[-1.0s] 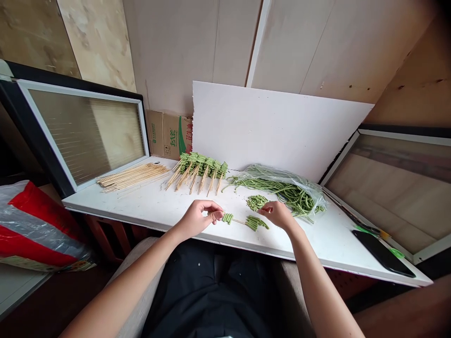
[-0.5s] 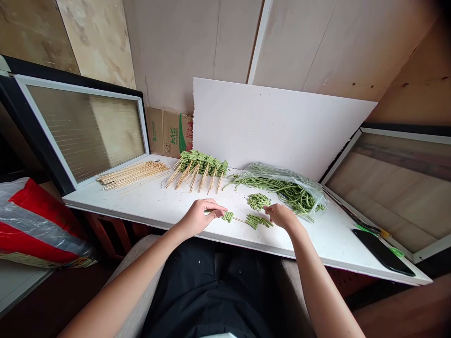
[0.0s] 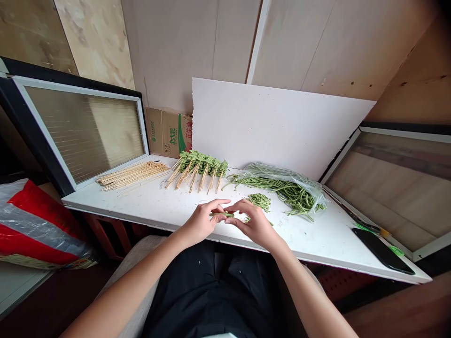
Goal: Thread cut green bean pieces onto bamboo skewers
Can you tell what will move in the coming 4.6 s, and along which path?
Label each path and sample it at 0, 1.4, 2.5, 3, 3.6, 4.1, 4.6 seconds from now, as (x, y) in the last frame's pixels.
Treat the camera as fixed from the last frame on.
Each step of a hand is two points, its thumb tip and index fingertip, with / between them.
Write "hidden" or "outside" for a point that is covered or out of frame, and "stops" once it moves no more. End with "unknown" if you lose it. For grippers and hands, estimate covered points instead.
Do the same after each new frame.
left hand: (227, 214)/(232, 201) (220, 218)/(226, 225) (232, 223)/(230, 208) (227, 216)/(226, 208) (228, 216)/(228, 208) (225, 217)/(226, 223) (230, 219)/(229, 216)
right hand: (228, 219)/(226, 210) (234, 211)/(233, 216) (235, 221)/(231, 210) (238, 209)/(235, 205) (230, 220)/(230, 215) (229, 217)/(229, 221) (233, 217)/(234, 217)

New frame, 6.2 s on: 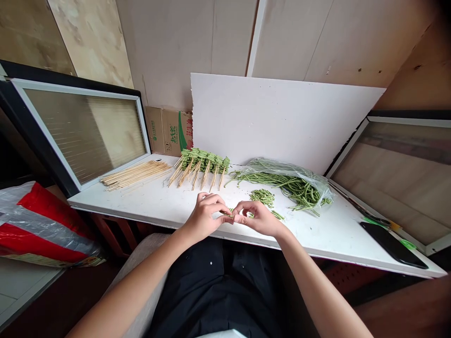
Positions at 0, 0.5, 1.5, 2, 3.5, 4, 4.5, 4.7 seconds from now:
cut green bean piece: (255, 208) (226, 207) hidden hidden hidden hidden hidden hidden
left hand: (234, 217)/(231, 215) (231, 213)/(227, 207) (228, 208)/(227, 208) (227, 208)/(227, 208) (233, 213)/(232, 213) (229, 208)/(229, 210) (226, 211)/(229, 217) (226, 212)/(229, 219)
right hand: (234, 217)/(233, 219) (235, 210)/(236, 217) (235, 210)/(235, 208) (233, 213)/(233, 210) (237, 214)/(236, 213) (238, 213)/(236, 211) (238, 217)/(235, 214) (239, 220)/(236, 217)

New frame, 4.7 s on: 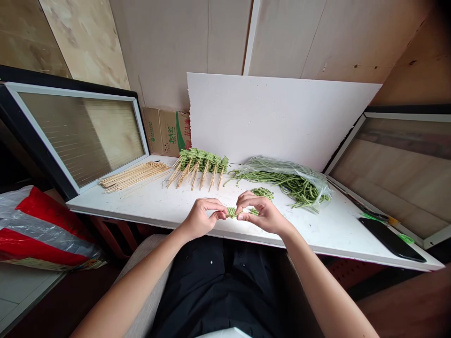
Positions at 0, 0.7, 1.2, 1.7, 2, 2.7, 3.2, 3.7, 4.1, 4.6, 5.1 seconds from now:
bamboo skewer with green bean pieces: (231, 212) (232, 213) (230, 212) (233, 212) (234, 211) (234, 211) (231, 213) (231, 213) (229, 213) (225, 200) (225, 205)
left hand: (225, 211)/(228, 218) (230, 215)/(229, 221) (230, 212)/(228, 216) (231, 214)/(231, 213) (232, 215)/(232, 220) (239, 205)/(238, 211) (255, 189)/(254, 192) (242, 186)/(236, 192) (210, 207)/(211, 210) (200, 203)/(205, 206) (203, 204)/(206, 207)
right hand: (237, 219)/(235, 216) (238, 212)/(239, 218) (239, 211)/(235, 214) (241, 210)/(238, 211) (245, 209)/(240, 213) (285, 180)/(286, 181) (290, 173)/(288, 175) (285, 176)/(282, 175) (268, 181)/(265, 182) (267, 188)/(262, 191) (257, 199)/(256, 203)

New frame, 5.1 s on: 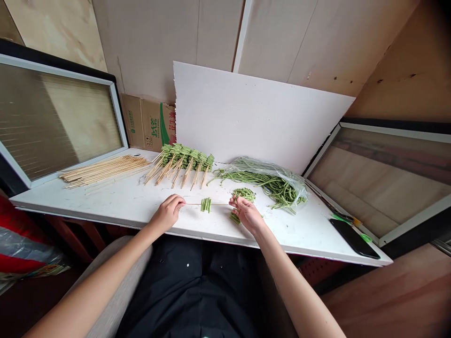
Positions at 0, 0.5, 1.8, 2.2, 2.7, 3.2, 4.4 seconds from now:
bamboo skewer with green bean pieces: (206, 205) (208, 197) (209, 203) (209, 203) (209, 203) (209, 203) (210, 194)
right hand: (238, 199)/(237, 203) (236, 199)/(232, 201) (234, 200)/(232, 201) (233, 200)/(231, 201) (231, 199)/(230, 205) (229, 201)/(228, 204) (236, 215)/(236, 218)

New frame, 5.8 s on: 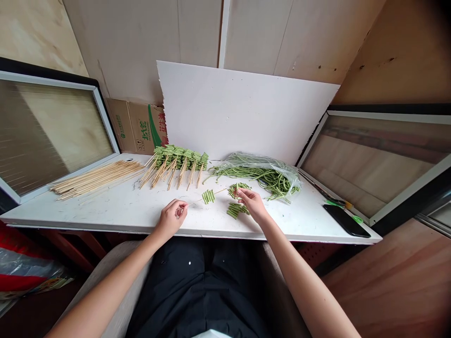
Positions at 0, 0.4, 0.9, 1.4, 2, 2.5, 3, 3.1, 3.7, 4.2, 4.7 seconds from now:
cut green bean piece: (236, 192) (231, 191) (230, 192) (230, 193) (231, 196) (231, 195) (231, 191) (231, 191) (229, 192) (230, 191) (226, 194)
right hand: (239, 190)/(234, 192) (235, 193)/(229, 196) (233, 194)/(229, 195) (232, 194)/(230, 193) (232, 195)/(232, 196) (231, 196)/(231, 196) (232, 195)/(231, 195) (232, 194)/(231, 194) (229, 194)/(229, 195) (231, 192)/(230, 194) (226, 196)/(227, 198)

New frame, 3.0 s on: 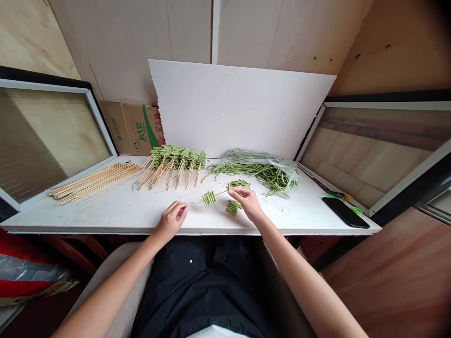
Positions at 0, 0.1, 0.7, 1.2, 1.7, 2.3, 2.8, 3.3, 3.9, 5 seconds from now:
cut green bean piece: (229, 189) (229, 188) (228, 190) (228, 188) (224, 192) (213, 199) (214, 199) hidden hidden hidden
cut green bean piece: hidden hidden hidden hidden hidden hidden hidden (250, 205) (235, 191) (227, 192)
right hand: (230, 192)/(230, 192) (230, 191)/(229, 191) (227, 191)/(227, 193) (229, 189)/(228, 191) (224, 193)/(225, 196) (215, 201)/(215, 201) (214, 202)/(215, 199) (250, 204)/(248, 205) (234, 191)/(233, 193) (230, 191)/(227, 193)

